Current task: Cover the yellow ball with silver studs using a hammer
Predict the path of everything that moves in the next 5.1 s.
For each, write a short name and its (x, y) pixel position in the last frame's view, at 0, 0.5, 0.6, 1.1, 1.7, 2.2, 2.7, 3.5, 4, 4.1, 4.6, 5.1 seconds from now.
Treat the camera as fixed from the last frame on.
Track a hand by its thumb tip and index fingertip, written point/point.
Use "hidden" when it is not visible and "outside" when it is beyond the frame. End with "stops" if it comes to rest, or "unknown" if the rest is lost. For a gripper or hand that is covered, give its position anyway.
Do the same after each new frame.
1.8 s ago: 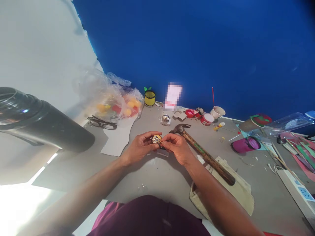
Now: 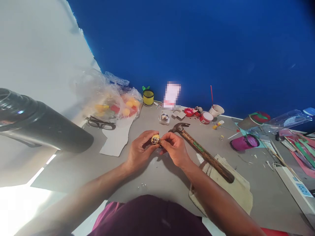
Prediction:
yellow ball with silver studs: (156, 140) (156, 140) (156, 140) (153, 136) (149, 135) (150, 135) (153, 134) (152, 133) (151, 133) (151, 133) (153, 133) (154, 134)
wooden-handled claw hammer: (201, 149) (201, 149) (201, 149) (200, 147) (186, 140) (188, 139) (201, 142) (201, 148) stops
left hand: (159, 143)/(159, 135) (158, 143)/(160, 136) (159, 143)/(160, 136) (155, 138)/(158, 130) (156, 139)/(156, 132) (156, 140)/(156, 134) (154, 136)/(156, 128) (154, 137)/(154, 127) (153, 135)/(153, 127) (153, 135)/(153, 127) (151, 134)/(155, 128) (152, 134)/(157, 130)
right hand: (159, 141)/(161, 143) (160, 141)/(162, 142) (161, 142)/(162, 143) (184, 139)/(188, 136) (177, 139)/(174, 134) (176, 137)/(173, 131) (185, 135)/(185, 126) (165, 142)/(165, 143) (161, 144)/(161, 147) (162, 144)/(161, 146) stops

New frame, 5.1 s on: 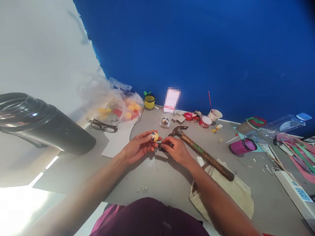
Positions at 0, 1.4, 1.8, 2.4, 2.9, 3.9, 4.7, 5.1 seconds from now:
yellow ball with silver studs: (155, 137) (158, 143) (158, 143) (158, 143) (158, 139) (153, 136) stops
wooden-handled claw hammer: (201, 151) (201, 151) (201, 151) (201, 151) (201, 152) (191, 138) (208, 148) (200, 151)
left hand: (153, 137)/(157, 133) (161, 146)/(160, 138) (161, 147)/(160, 139) (162, 148)/(159, 140) (159, 143)/(160, 135) (157, 140)/(154, 134) (156, 142)/(155, 131) (155, 141)/(155, 132)
right hand: (162, 145)/(162, 147) (163, 145)/(164, 145) (163, 145)/(164, 146) (162, 144)/(164, 146) (178, 135)/(182, 137) (180, 135)/(178, 131) (188, 140)/(188, 136) (182, 140)/(182, 139)

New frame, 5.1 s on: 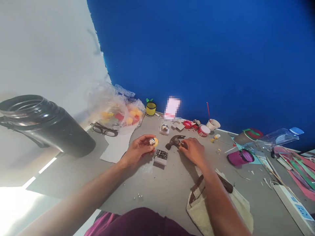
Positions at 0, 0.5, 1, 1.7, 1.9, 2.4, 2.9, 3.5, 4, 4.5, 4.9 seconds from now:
yellow ball with silver studs: (154, 142) (153, 144) (152, 143) (152, 143) (152, 142) (155, 145) (157, 149) (157, 150) (157, 148) (153, 145) (150, 144)
wooden-handled claw hammer: (198, 160) (199, 161) (199, 161) (199, 161) (199, 161) (199, 161) (199, 161) (199, 161) (199, 161) (201, 161) (186, 150)
left hand: (155, 147)/(155, 138) (156, 148)/(154, 141) (156, 146)/(154, 141) (155, 146)/(155, 141) (154, 144)/(154, 139) (158, 149)/(156, 142) (160, 155)/(161, 145) (161, 156)/(159, 147) (162, 156)/(160, 146) (159, 149)/(156, 142) (157, 149)/(153, 143)
right hand: (181, 148)/(181, 147) (159, 158)/(159, 158) (160, 154)/(160, 156) (161, 154)/(159, 156) (160, 153)/(159, 156) (165, 148)/(164, 148) (161, 152)/(162, 153) (161, 153)/(162, 154) (162, 150)/(162, 152) (181, 149)/(185, 149) (174, 146)/(175, 142)

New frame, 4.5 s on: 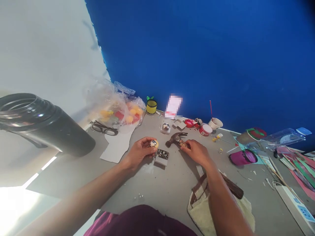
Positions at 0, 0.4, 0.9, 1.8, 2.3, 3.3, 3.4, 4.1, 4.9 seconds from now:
yellow ball with silver studs: (154, 144) (151, 143) (152, 144) (154, 142) (155, 142) (154, 143) (154, 144) (156, 149) (157, 151)
wooden-handled claw hammer: (203, 161) (187, 151) (190, 148) (199, 159) stops
left hand: (159, 149)/(156, 141) (157, 148)/(153, 142) (157, 148)/(153, 142) (158, 146)/(156, 139) (158, 146)/(157, 140) (157, 149)/(157, 140) (157, 149)/(157, 139) (160, 156)/(160, 146) (160, 157)/(161, 149)
right hand: (182, 148)/(186, 148) (176, 145)/(176, 142) (176, 145)/(176, 142) (182, 144)/(182, 144) (160, 155)/(160, 156) (163, 153)/(162, 155) (164, 152)/(162, 154) (161, 152)/(161, 152) (162, 155)/(162, 154)

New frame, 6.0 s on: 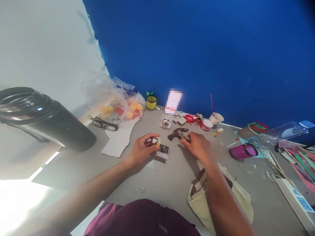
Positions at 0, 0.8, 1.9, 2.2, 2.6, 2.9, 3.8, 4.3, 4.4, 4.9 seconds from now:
wooden-handled claw hammer: (199, 153) (190, 142) (201, 145) (203, 153) (200, 155) stops
right hand: (182, 140)/(187, 139) (179, 140)/(176, 135) (186, 140)/(185, 134) (186, 142)/(186, 140) (176, 139)/(176, 138) (159, 150)/(160, 150) (164, 149)/(164, 150) (164, 144)/(166, 146) (165, 144)/(167, 146) (164, 146)/(165, 147)

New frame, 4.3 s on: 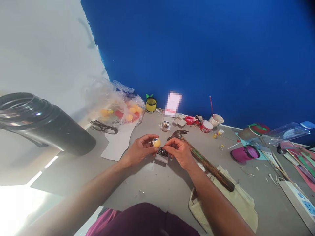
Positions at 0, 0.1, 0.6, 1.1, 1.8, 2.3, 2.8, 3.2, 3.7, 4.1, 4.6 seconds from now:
yellow ball with silver studs: (156, 143) (157, 144) (158, 148) (158, 149) (158, 150) (159, 147) (156, 145) (153, 141) (153, 142) (155, 141) (155, 138)
wooden-handled claw hammer: (201, 159) (201, 159) (201, 159) (201, 159) (201, 159) (201, 159) (201, 158) (191, 144) (190, 146) (195, 145) (203, 156)
left hand: (159, 149)/(159, 138) (160, 151)/(160, 139) (161, 154)/(161, 144) (161, 154)/(161, 147) (162, 153)/(161, 147) (162, 152)/(162, 143) (156, 142)/(158, 139) (158, 145)/(157, 137) (157, 146)/(155, 137) (158, 149)/(157, 139) (153, 138)/(159, 137)
right hand: (164, 147)/(166, 148) (165, 147)/(167, 149) (164, 149)/(165, 150) (163, 151)/(164, 151) (161, 151)/(163, 151) (174, 142)/(176, 144) (183, 144)/(187, 144) (181, 140)/(180, 138) (177, 142)/(176, 144) (182, 140)/(180, 137) (186, 141)/(187, 139)

